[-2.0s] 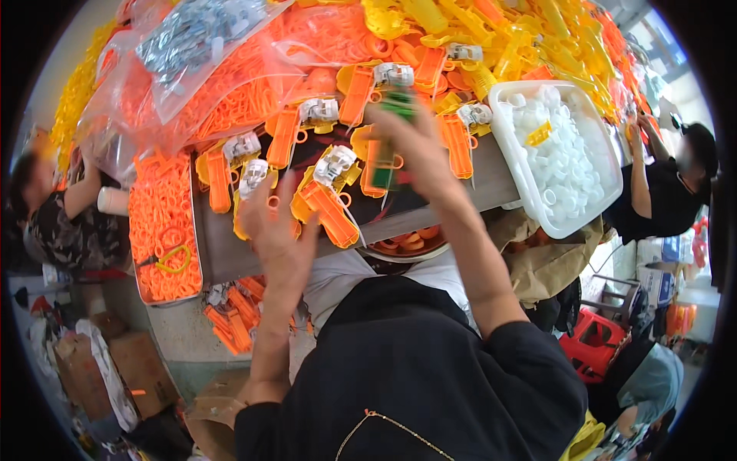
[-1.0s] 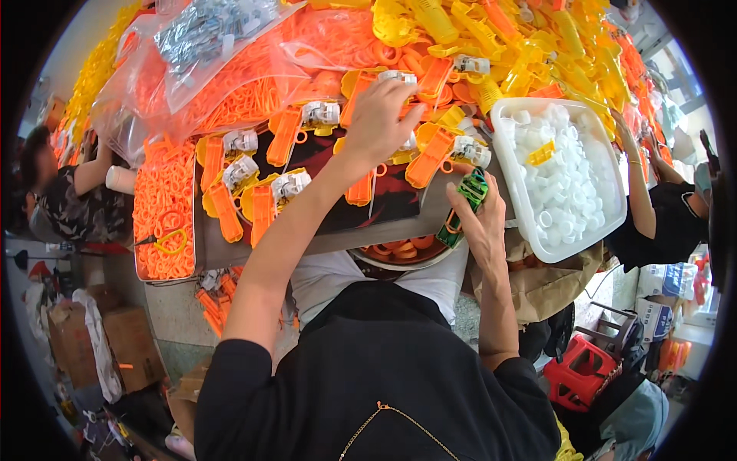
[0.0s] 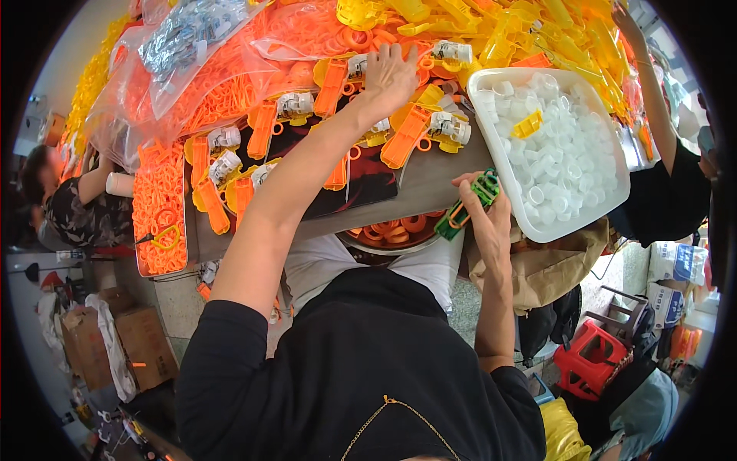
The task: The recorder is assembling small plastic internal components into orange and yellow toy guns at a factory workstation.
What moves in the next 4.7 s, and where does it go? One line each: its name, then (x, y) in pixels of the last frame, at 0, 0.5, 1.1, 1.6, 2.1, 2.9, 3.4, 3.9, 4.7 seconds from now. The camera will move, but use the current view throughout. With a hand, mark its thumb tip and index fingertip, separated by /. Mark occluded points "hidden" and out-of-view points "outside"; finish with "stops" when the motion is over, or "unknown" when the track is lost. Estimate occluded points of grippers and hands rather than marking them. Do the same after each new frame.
green battery tester: (468, 204) (478, 25) (435, 21) (433, 20) (429, 22) (432, 82) (430, 82) (371, 75) (334, 90)
left hand: (415, 78)/(413, 54) (422, 79)/(400, 57) (424, 81)/(409, 55) (424, 81)/(409, 61) (423, 81)/(409, 68) (419, 147)/(399, 123) (417, 146)/(400, 123) (355, 159)/(323, 141) (348, 156)/(326, 143)
right hand: (463, 185)/(463, 185) (475, 5)/(476, 22) (418, 15)/(439, 19) (415, 9)/(438, 10) (410, 13)/(435, 10) (418, 75)/(434, 72) (414, 78)/(428, 71) (359, 68)/(372, 71) (317, 94)/(329, 81)

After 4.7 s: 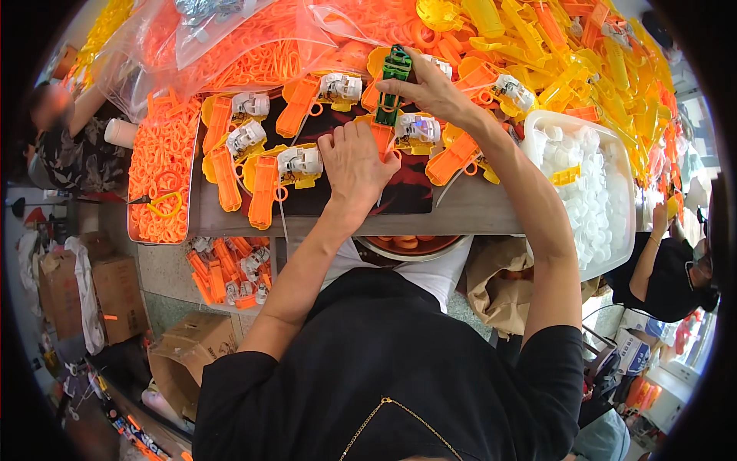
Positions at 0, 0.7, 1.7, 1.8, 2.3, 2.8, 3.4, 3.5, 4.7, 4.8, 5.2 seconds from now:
green battery tester: (393, 85) (418, 25) (394, 31) (352, 43) (324, 49) (320, 51) (269, 124) (267, 126) (258, 100) (238, 110) (219, 131)
left hand: (386, 156)/(367, 137) (402, 90)/(382, 71) (343, 99)/(330, 80) (314, 111)/(298, 88) (321, 112)/(303, 88) (311, 114)/(298, 92) (290, 189)/(260, 174) (287, 187)/(261, 174) (253, 187)/(226, 170) (253, 194)/(226, 178) (258, 189)/(230, 179)
right hand: (375, 85)/(387, 73) (405, 18)/(419, 12) (379, 18)/(396, 22) (338, 31)/(356, 33) (308, 45)/(326, 35) (305, 42)/(322, 37) (248, 125)/(267, 109) (248, 129)/(266, 111) (239, 90)/(260, 86) (217, 103)/(239, 97) (201, 136)/(217, 121)

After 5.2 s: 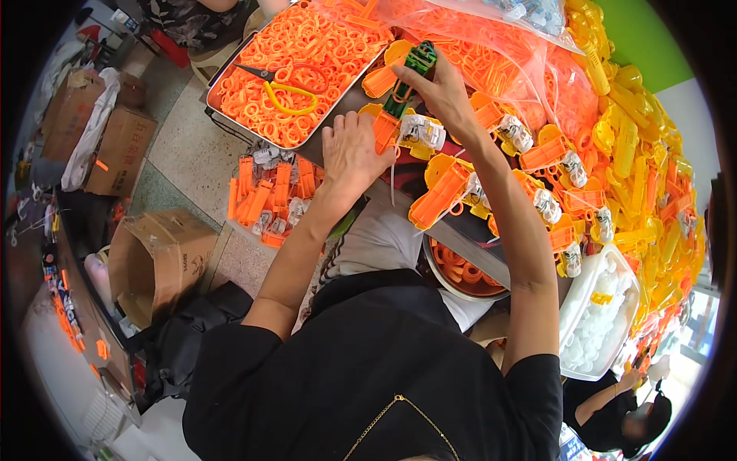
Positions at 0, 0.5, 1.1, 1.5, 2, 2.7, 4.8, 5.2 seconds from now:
green battery tester: (409, 78) (409, 79) (492, 72) (448, 51) (447, 52) (463, 49) (334, 26) (334, 26)
left hand: (389, 151)/(368, 123) (385, 149)/(370, 128) (403, 84)/(397, 66) (409, 103)/(401, 85) (410, 101)/(403, 90) (437, 80)/(428, 48) (459, 172)/(474, 146) (489, 235)/(500, 232)
right hand: (395, 68)/(409, 67) (395, 72)/(412, 67) (493, 53)/(499, 66) (439, 35)/(456, 40) (434, 39)/(452, 42) (464, 30)/(472, 42) (566, 340)/(568, 341) (554, 330)/(555, 325)

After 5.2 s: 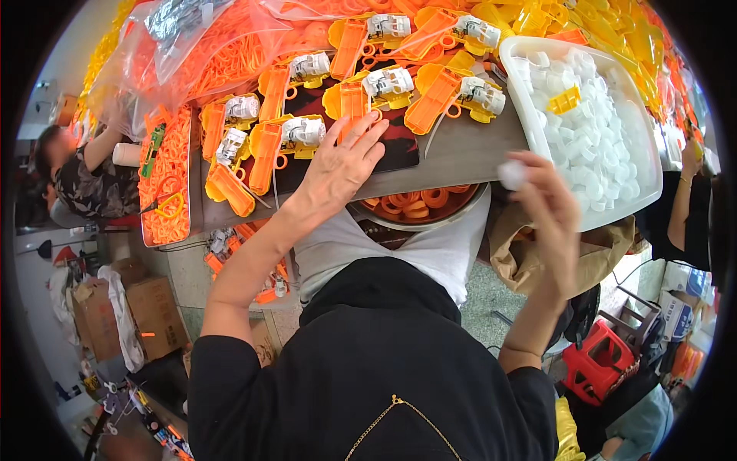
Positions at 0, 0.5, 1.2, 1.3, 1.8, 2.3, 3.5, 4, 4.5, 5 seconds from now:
translucent white plastic cap: (511, 174) (434, 137) (410, 124) (410, 123) (409, 125) (394, 133) (358, 137) (379, 106) (390, 110) (390, 105)
left hand: (366, 160)/(376, 147) (352, 161)/(356, 155) (394, 129)/(393, 123) (393, 129)/(389, 122) (399, 131)/(394, 129) (403, 152)/(400, 124) (369, 149)/(373, 133) (384, 113)/(386, 99) (382, 120)/(396, 113) (359, 119)/(364, 100)
right hand: (520, 186)/(514, 179) (439, 145)/(441, 145) (434, 127)/(422, 108) (432, 127)/(422, 109) (431, 130)/(430, 116) (413, 142)/(420, 121) (381, 89)/(393, 70) (382, 91)/(388, 75) (381, 89)/(385, 73) (377, 93)/(381, 77)

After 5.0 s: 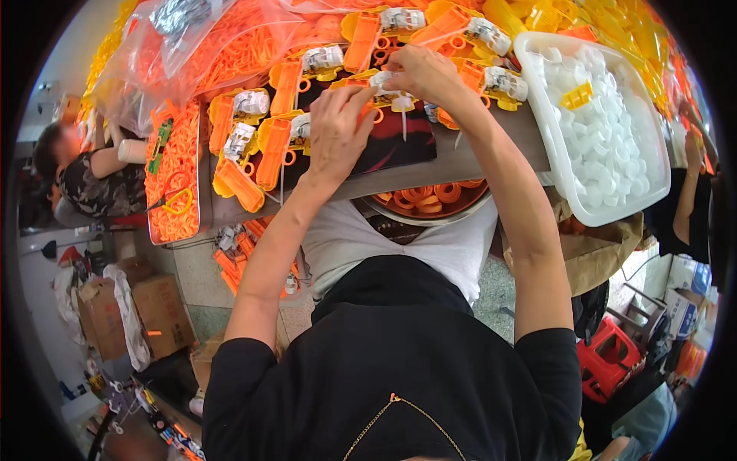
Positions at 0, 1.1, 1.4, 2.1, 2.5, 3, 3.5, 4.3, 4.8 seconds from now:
translucent white plastic cap: hidden hidden hidden hidden (350, 168) (369, 134) (366, 129) (377, 144) (355, 176)
left hand: (373, 114)/(378, 95) (383, 124)/(394, 99) (373, 133)/(382, 105) (261, 208)/(269, 191) (287, 200)/(298, 179) (336, 156)/(325, 124) (341, 138)/(340, 127) (351, 148)/(348, 141) (359, 190)/(350, 160)
right hand: (389, 88)/(393, 72) (398, 91)/(406, 73) (523, 147)/(525, 137) (606, 145)/(611, 143) (359, 174)/(360, 167) (383, 127)/(363, 112) (381, 126)/(362, 113) (391, 120)/(364, 151) (352, 166)/(360, 167)

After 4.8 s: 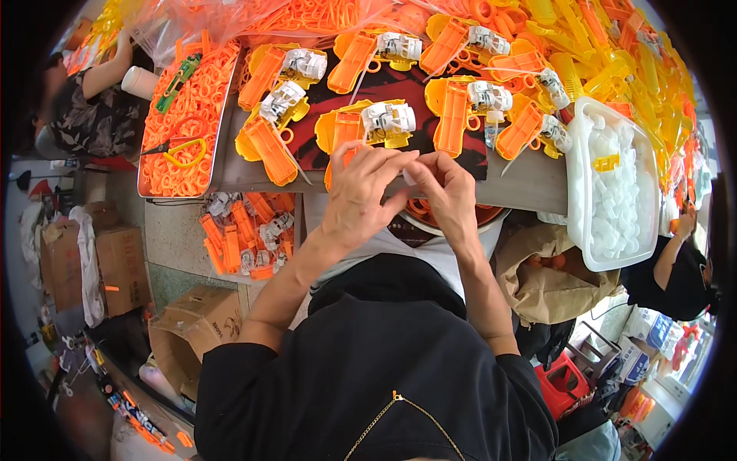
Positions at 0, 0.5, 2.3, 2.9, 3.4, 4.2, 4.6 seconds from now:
orange and yellow toy gun: (360, 129) (360, 129) (358, 119) (356, 115) (356, 114) (383, 101) (383, 101)
translucent white plastic cap: (410, 175) hidden (395, 134) (396, 131) (390, 124) stops
left hand: (410, 191)/(415, 159) (397, 186)/(404, 157) (385, 147)/(390, 134) (385, 143)/(403, 137) (363, 144)/(368, 132) (384, 142)/(390, 108) (317, 166)/(319, 140)
right hand: (409, 165)/(410, 166) (404, 181)/(407, 168) (382, 114)/(388, 96) (388, 115)/(390, 97) (380, 116)/(386, 99) (613, 213)/(616, 210) (614, 214)/(618, 211)

